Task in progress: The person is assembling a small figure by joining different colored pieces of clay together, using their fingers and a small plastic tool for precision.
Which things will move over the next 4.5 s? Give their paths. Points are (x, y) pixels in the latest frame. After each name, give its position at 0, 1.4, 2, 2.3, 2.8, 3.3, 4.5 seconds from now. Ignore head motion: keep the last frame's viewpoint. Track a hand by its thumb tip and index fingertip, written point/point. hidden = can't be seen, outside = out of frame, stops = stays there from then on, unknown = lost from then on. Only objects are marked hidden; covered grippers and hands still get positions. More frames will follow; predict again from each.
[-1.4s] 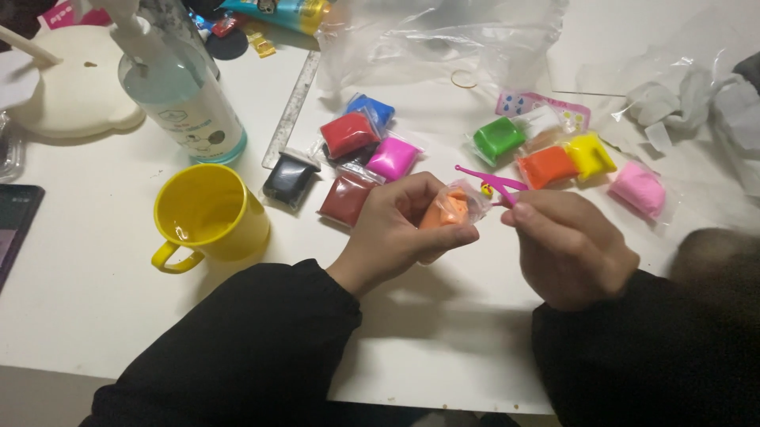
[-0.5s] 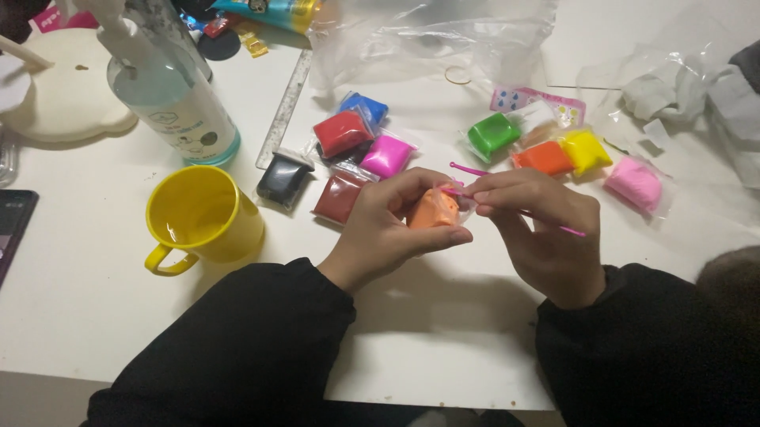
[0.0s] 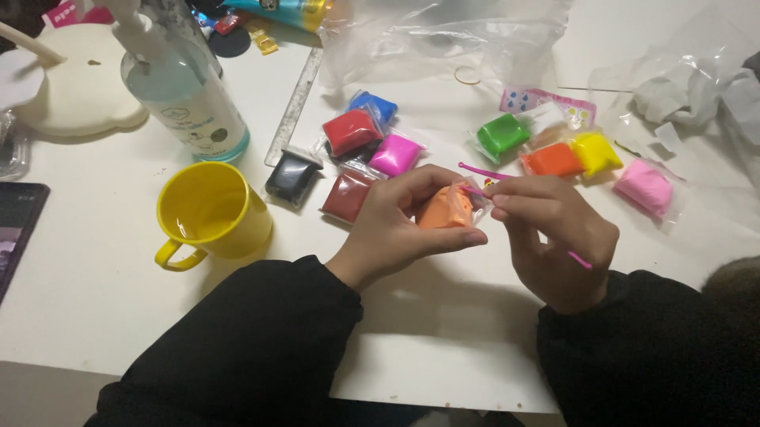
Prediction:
pink plastic sculpting tool: (528, 222) (531, 207) (528, 190) (528, 183) (516, 191) (526, 186) (518, 199)
left hand: (479, 242)/(472, 196) (485, 247)/(460, 194) (486, 247)/(459, 196) (482, 250)/(460, 195) (483, 236)/(443, 211) (451, 198)/(478, 212) (468, 206)/(453, 211)
right hand: (500, 201)/(498, 208) (496, 196)/(496, 193) (502, 182)/(500, 184) (491, 180)/(488, 190) (483, 194)/(479, 201) (490, 183)/(490, 192) (492, 189)/(499, 204)

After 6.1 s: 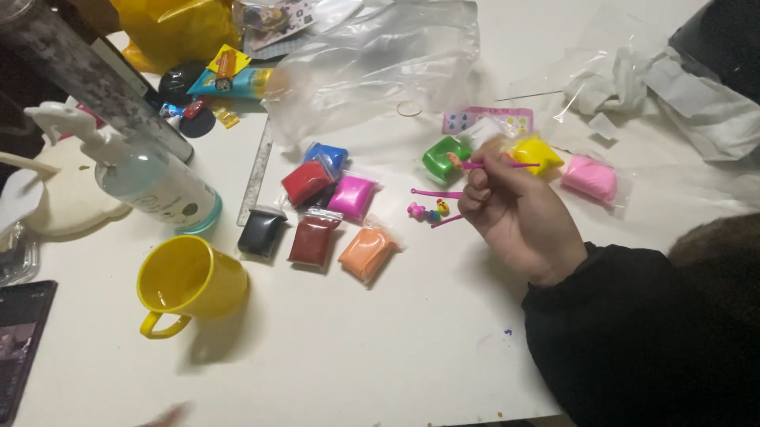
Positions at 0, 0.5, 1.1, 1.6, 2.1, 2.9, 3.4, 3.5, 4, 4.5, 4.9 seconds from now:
pink plastic sculpting tool: (499, 166) (490, 170) (468, 181) (463, 186) stops
small piece of light orange clay: (454, 159) (448, 164) (426, 180) (419, 185) stops
right hand: (487, 151)/(479, 162) (482, 154)/(474, 166) (456, 171)/(453, 179) (451, 175)/(447, 183) (449, 177)/(445, 185) (448, 177)/(444, 185) (448, 175)/(445, 182) stops

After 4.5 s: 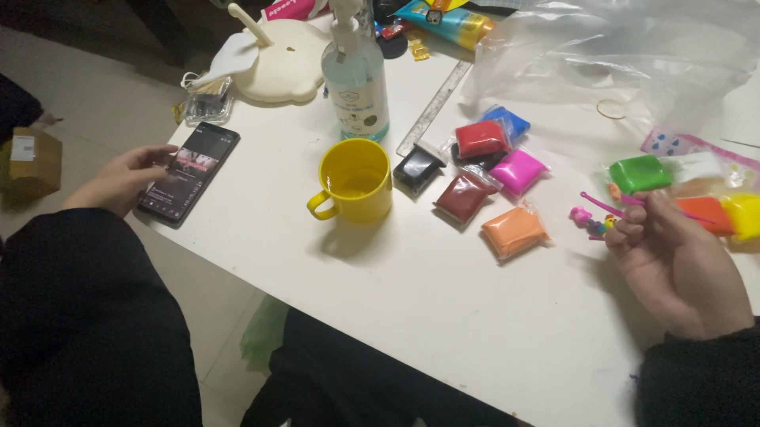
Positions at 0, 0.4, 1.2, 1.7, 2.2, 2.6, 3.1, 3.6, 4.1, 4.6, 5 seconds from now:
light orange clay packet: (514, 232) (514, 232) (514, 232) (514, 232) (514, 232) (514, 232) (514, 232) (514, 232) (514, 232) (534, 234) (545, 219)
pink plastic sculpting tool: (665, 209) (664, 209) (670, 209) (673, 209) (675, 209) (665, 209) (674, 207) (614, 256) stops
small piece of light orange clay: (614, 190) (615, 190) (621, 192) (625, 189) (626, 192) (602, 205) (585, 240) (568, 273) (552, 305) stops
left hand: (173, 176)/(178, 151) (170, 157)/(174, 150) (174, 167)/(176, 150) (170, 182)/(165, 137) unknown
right hand: (652, 192)/(652, 202) (653, 190)/(652, 201) (657, 191)/(651, 200) (659, 192)/(648, 198) (659, 196)/(639, 197) (641, 200)/(629, 201) (634, 204)/(625, 210) (597, 265)/(630, 277) (604, 236)/(611, 238) (565, 245)/(561, 232) (584, 226)/(581, 214)

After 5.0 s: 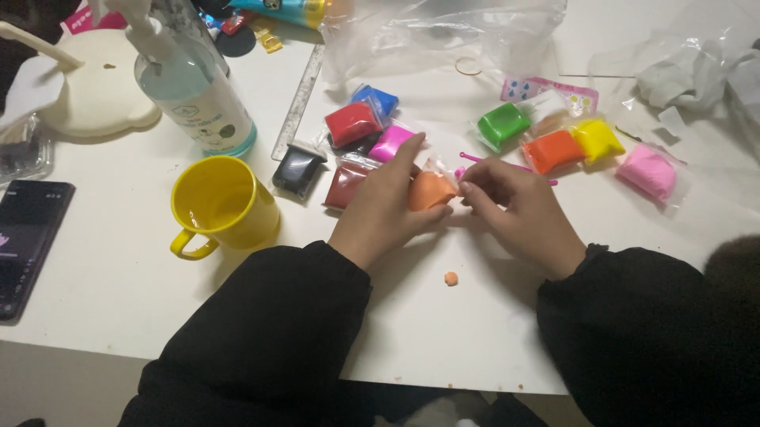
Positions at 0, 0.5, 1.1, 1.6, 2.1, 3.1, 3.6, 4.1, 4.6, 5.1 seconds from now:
light orange clay packet: (430, 191) (437, 180) (452, 179) (470, 183) (473, 185) (473, 188) (472, 189) (469, 191) stops
pink plastic sculpting tool: (498, 213) (498, 215) (527, 160) (547, 175) (537, 197) (520, 184) (525, 173) (522, 178) (524, 185) (521, 185)
left hand: (447, 213)/(426, 133) (450, 196)/(442, 159) (465, 202)/(460, 152) (478, 209)/(470, 153) (481, 215)/(478, 162) (479, 220)/(481, 165) (476, 222)/(476, 166) stops
right hand: (464, 190)/(459, 178) (498, 163)/(498, 162) (523, 154)/(519, 156) (523, 174)/(540, 164) (514, 191)/(529, 185) (517, 194)/(534, 189) (529, 175)/(521, 195) (528, 179)/(540, 186) (527, 184)/(544, 186) (524, 185)/(543, 188)

